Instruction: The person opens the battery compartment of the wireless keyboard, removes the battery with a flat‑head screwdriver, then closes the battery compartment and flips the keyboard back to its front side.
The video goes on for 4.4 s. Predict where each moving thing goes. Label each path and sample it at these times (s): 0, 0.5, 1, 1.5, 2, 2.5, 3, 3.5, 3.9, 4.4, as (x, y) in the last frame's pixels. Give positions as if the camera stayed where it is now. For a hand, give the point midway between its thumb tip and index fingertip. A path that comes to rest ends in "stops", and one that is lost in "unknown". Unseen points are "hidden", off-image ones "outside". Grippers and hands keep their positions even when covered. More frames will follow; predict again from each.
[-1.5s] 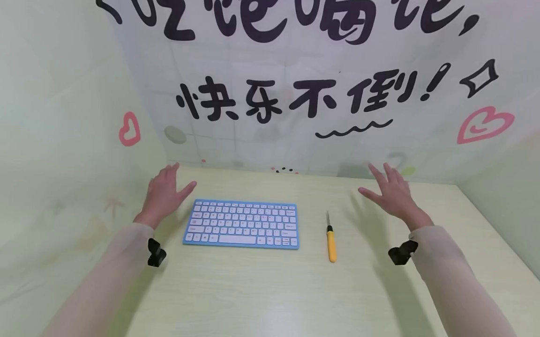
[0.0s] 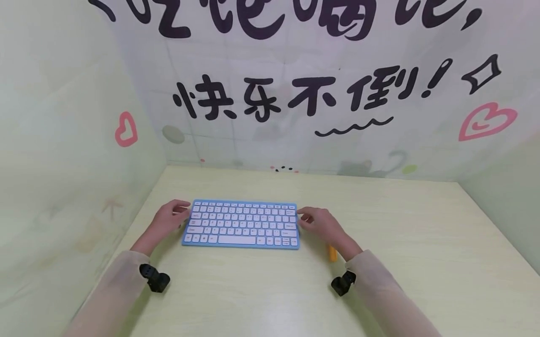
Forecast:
blue wireless keyboard: (242, 225) (242, 225) (242, 224) (243, 224) (245, 222) (246, 218) (247, 216) (250, 212) (249, 209) (246, 204)
left hand: (188, 208) (192, 208) (191, 208) (192, 210) (190, 206) (191, 201) (192, 196) (193, 193) (188, 188) (183, 182)
right hand: (298, 219) (295, 217) (295, 217) (296, 216) (298, 213) (302, 209) (303, 207) (307, 204) (306, 202) (305, 200)

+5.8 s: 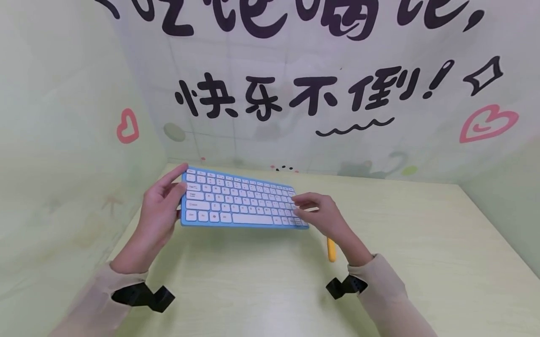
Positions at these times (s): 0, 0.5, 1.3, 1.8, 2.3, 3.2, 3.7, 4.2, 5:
blue wireless keyboard: (244, 198) (243, 198) (247, 197) (245, 189) (251, 184) (270, 166) (274, 168) (284, 161) (283, 158)
left hand: (184, 172) (183, 170) (192, 170) (205, 167) (222, 157) (257, 139) (263, 165) (257, 186) (250, 201)
right hand: (294, 207) (262, 219) (251, 222) (263, 211) (274, 203) (287, 181) (291, 178) (299, 173) (300, 168)

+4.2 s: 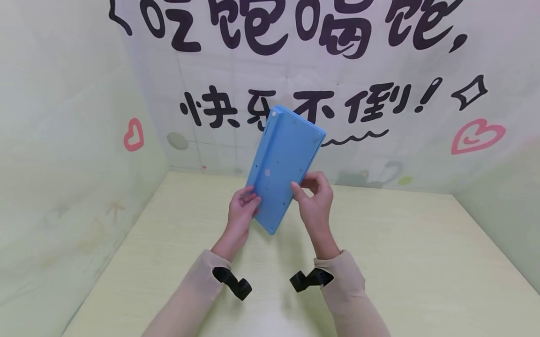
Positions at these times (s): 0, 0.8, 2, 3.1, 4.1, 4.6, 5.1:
blue wireless keyboard: (284, 169) (283, 167) (284, 171) (269, 177) (258, 193) (261, 207) (261, 224)
small blue battery cover: hidden hidden (299, 123) (293, 130) (285, 151) (292, 170) (297, 194)
left hand: (257, 193) (250, 209) (232, 204) (209, 201) (197, 210) (200, 215) (203, 223)
right hand: (299, 181) (299, 176) (309, 176) (306, 185) (323, 190) (321, 192) (318, 207)

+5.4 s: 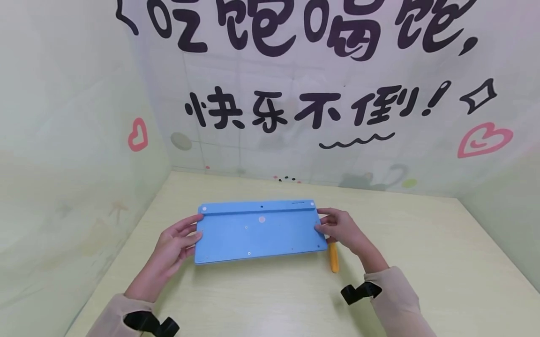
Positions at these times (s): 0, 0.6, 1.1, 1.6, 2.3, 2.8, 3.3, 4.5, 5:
small blue battery cover: (299, 203) (295, 214) (293, 212) (289, 216) stops
left hand: (204, 227) (203, 226) (205, 220) (204, 223) (204, 227) (207, 226) (239, 222) (287, 221) (289, 222)
right hand: (317, 220) (313, 233) (309, 233) (305, 238) stops

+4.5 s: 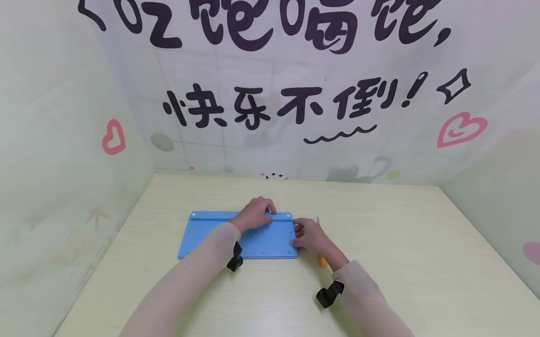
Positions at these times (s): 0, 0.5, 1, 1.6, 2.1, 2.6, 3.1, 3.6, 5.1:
small blue battery cover: (278, 215) (278, 215) (278, 216) (279, 216) (279, 215) (278, 215) (277, 214) (271, 207) (257, 206)
left hand: (274, 218) (276, 219) (278, 218) (278, 218) (277, 219) (277, 217) (274, 213) (268, 205) (253, 203)

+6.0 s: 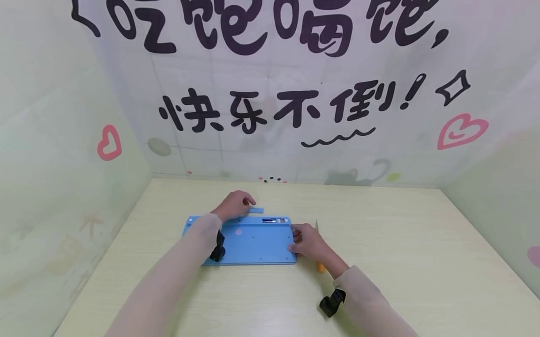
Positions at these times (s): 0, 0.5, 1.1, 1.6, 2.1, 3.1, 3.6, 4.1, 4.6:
left hand: (253, 207) (254, 214) (249, 220) stops
right hand: (290, 238) (290, 238) (290, 238) (290, 237) (302, 219) (321, 231) (321, 239) (319, 241) (318, 242)

